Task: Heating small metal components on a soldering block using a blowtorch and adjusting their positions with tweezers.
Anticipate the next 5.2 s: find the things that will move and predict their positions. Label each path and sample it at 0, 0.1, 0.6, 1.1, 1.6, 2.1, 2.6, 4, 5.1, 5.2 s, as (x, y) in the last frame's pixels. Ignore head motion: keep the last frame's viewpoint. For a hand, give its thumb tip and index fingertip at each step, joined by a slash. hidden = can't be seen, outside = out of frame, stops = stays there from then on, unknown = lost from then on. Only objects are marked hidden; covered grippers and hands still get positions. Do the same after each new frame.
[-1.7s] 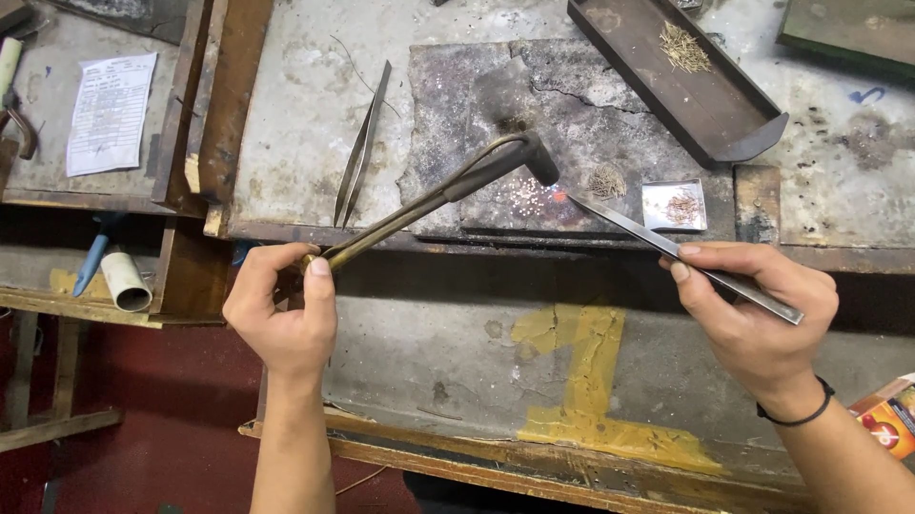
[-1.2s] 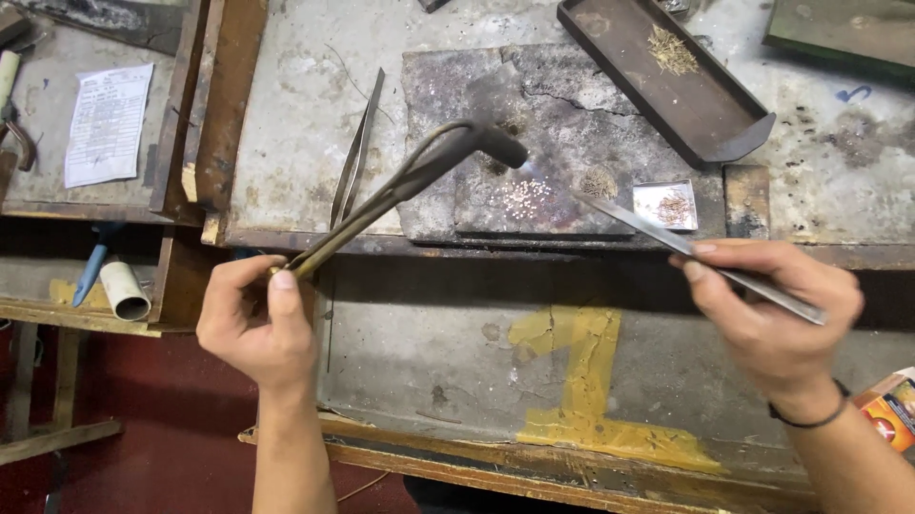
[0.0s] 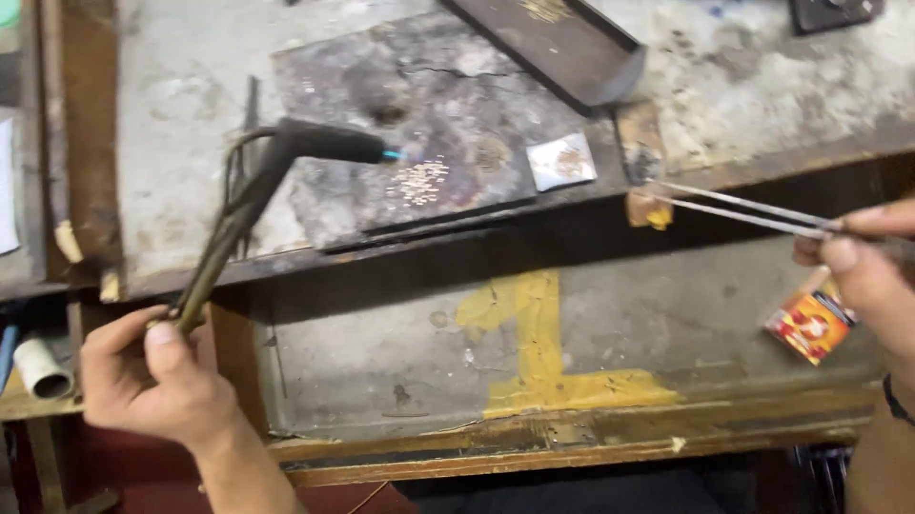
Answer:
long steel tweezers: (808, 227) (806, 278) (786, 354) (769, 346) (761, 354) (728, 465) (901, 402) (804, 274) (762, 347) (731, 321)
left hand: (156, 325)/(157, 315) (158, 327)/(156, 315) (170, 325)/(167, 310) (171, 325)/(170, 312) (170, 325)/(170, 313) (175, 322)/(172, 311) (170, 328)/(164, 314) (159, 336)/(157, 320) (154, 330)/(157, 316) (151, 331)/(157, 317)
right hand: (836, 249)/(851, 220) (816, 309)/(840, 277) (768, 351)/(779, 350) (754, 347)/(756, 346) (745, 351)/(750, 346) (724, 482)/(718, 475) (899, 395)/(887, 398) (803, 284)/(802, 235) (709, 343)/(696, 327) (775, 333)/(710, 309)

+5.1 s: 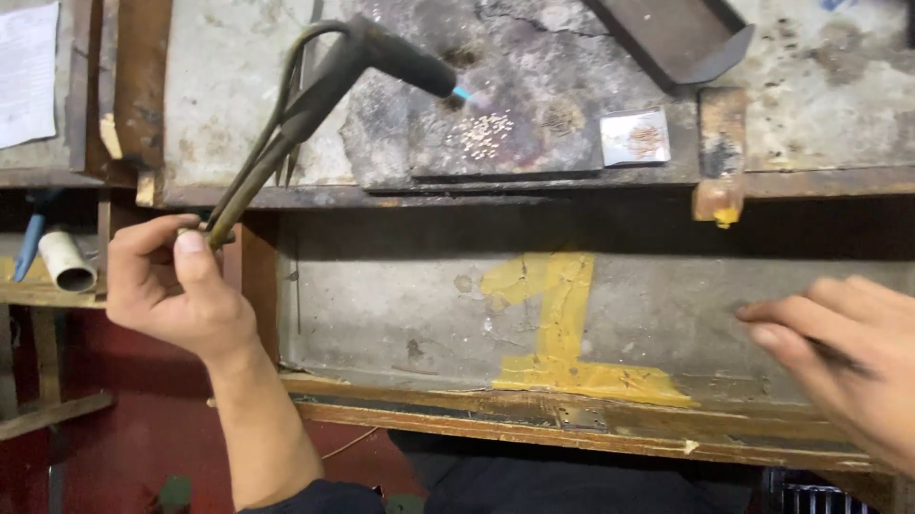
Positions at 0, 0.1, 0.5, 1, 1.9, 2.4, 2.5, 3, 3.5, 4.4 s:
brass blowtorch with black nozzle: (286, 140) (288, 142) (286, 146) (307, 143) (320, 140) (317, 143) (317, 142) (323, 141) (366, 126) (377, 122)
long steel tweezers: (815, 344) (788, 312) (793, 195) (724, 173) (719, 176) (724, 184) (728, 184) (697, 188) (651, 180) (643, 170)
left hand: (187, 236)/(189, 223) (184, 236)/(189, 224) (177, 237)/(185, 227) (185, 234)/(193, 223) (193, 230)/(200, 221) (194, 233)/(199, 223) (192, 231)/(201, 222) (199, 227)/(208, 218) (245, 211)/(242, 205) (256, 207)/(254, 198)
right hand: (757, 332)/(743, 315) (840, 330)/(763, 298) (734, 186)/(764, 162) (703, 161)/(727, 155) (699, 178)/(719, 164) (705, 181)/(725, 173) (705, 181)/(730, 169) (675, 187)/(692, 178) (637, 185)/(652, 173) (629, 174)/(643, 162)

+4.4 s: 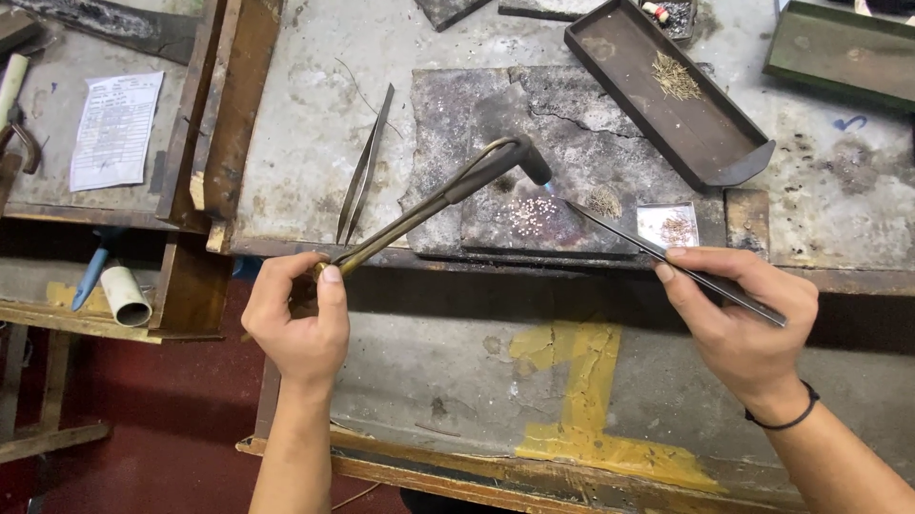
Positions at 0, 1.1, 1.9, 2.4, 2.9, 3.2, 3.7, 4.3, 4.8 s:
brass blowtorch with black nozzle: (437, 201) (426, 199) (430, 150) (442, 166) (449, 174) stops
long steel tweezers: (676, 263) (689, 238) (704, 242) (688, 262) (694, 264) (693, 261) (690, 260) (683, 254) (683, 255)
left hand: (325, 269)/(322, 260) (313, 268)/(311, 259) (291, 193)/(298, 188) (318, 196)/(316, 192) (317, 201)/(315, 198) (319, 202)/(316, 199) (318, 204)/(314, 200) (315, 204)/(310, 199) (321, 203)/(317, 201)
right hand: (663, 265)/(676, 256) (677, 238)/(683, 229) (692, 239)/(697, 232) (673, 257)/(684, 249) (673, 258)/(686, 250) (673, 253)/(683, 250) (675, 256)/(686, 251) (669, 252)/(682, 244) (671, 249)/(682, 243)

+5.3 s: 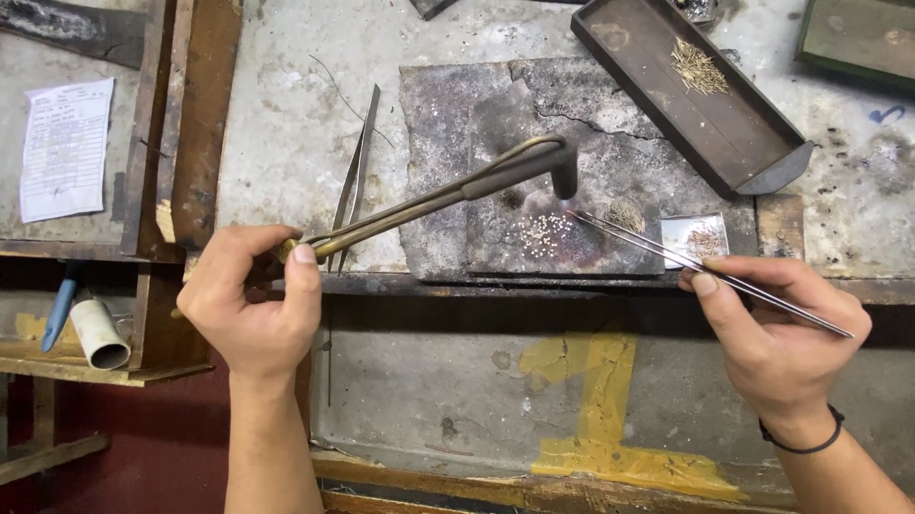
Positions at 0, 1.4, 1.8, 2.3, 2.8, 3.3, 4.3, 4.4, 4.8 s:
brass blowtorch with black nozzle: (448, 196) (400, 178) (399, 182) (408, 180) (413, 183) stops
long steel tweezers: (713, 273) (907, 290) (904, 283) (798, 325) (759, 336) (759, 342) (737, 359) stops
left hand: (298, 245)/(294, 238) (263, 245)/(261, 239) stops
right hand: (699, 270)/(712, 259) (873, 268)/(887, 270) (888, 265)/(898, 262) (757, 305)/(773, 294) (722, 312)/(743, 309) (720, 323)/(740, 315) (701, 331)/(709, 328) (701, 330)/(711, 324) (705, 331)/(719, 328)

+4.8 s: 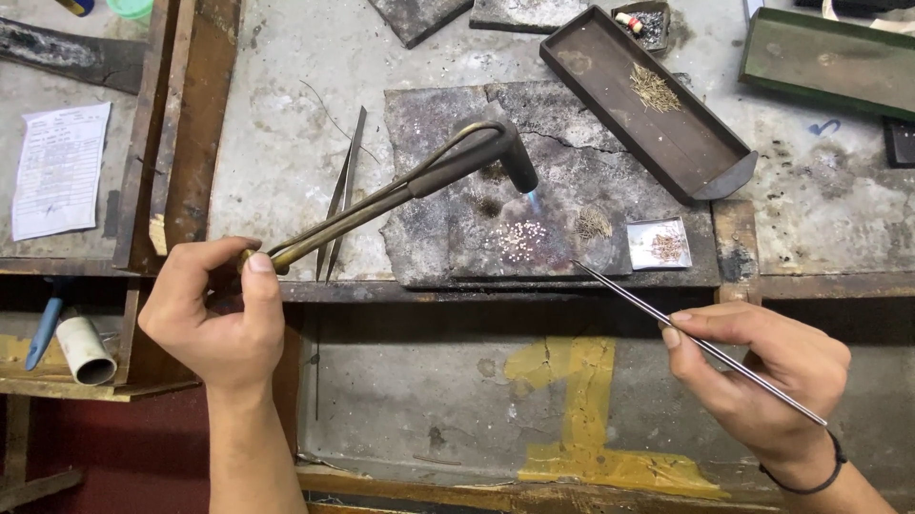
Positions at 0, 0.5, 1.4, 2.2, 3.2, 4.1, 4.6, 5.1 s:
long steel tweezers: (701, 343) (708, 341) (718, 330) (706, 325) (716, 326) (712, 329) (712, 333) (725, 327)
right hand: (669, 324)/(681, 321) (675, 322)/(690, 319) (687, 312)/(704, 306) (674, 311)/(692, 303) (683, 309)/(702, 301) (679, 312)/(696, 306) (684, 318)/(689, 315) (690, 310)/(703, 299)

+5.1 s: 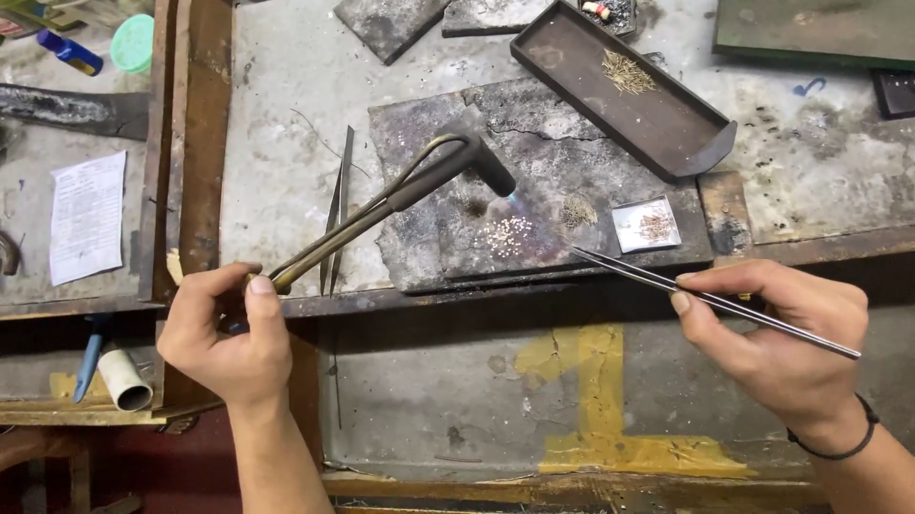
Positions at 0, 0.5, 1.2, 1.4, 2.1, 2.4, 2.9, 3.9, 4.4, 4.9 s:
brass blowtorch with black nozzle: (380, 208) (386, 212) (412, 215) (411, 214) (412, 216) (414, 214) (413, 214) (374, 199) stops
long steel tweezers: (716, 301) (706, 299) (657, 296) (656, 297) (657, 297) (655, 297) (649, 295) (808, 227) (803, 277) (804, 266)
left hand: (257, 277)/(254, 271) (260, 277)/(256, 271) (282, 271)/(277, 266) (283, 271)/(278, 266) (282, 275)/(280, 265) (284, 274)/(281, 265) (281, 274)/(279, 266) (252, 277)/(251, 271) stops
right hand: (680, 288)/(692, 276) (672, 288)/(683, 279) (641, 297)/(645, 286) (636, 296)/(643, 285) (636, 297)/(644, 286) (634, 295)/(641, 287) (628, 295)/(635, 286) (783, 208)/(796, 201) (758, 263)/(766, 256) (775, 260)/(776, 247)

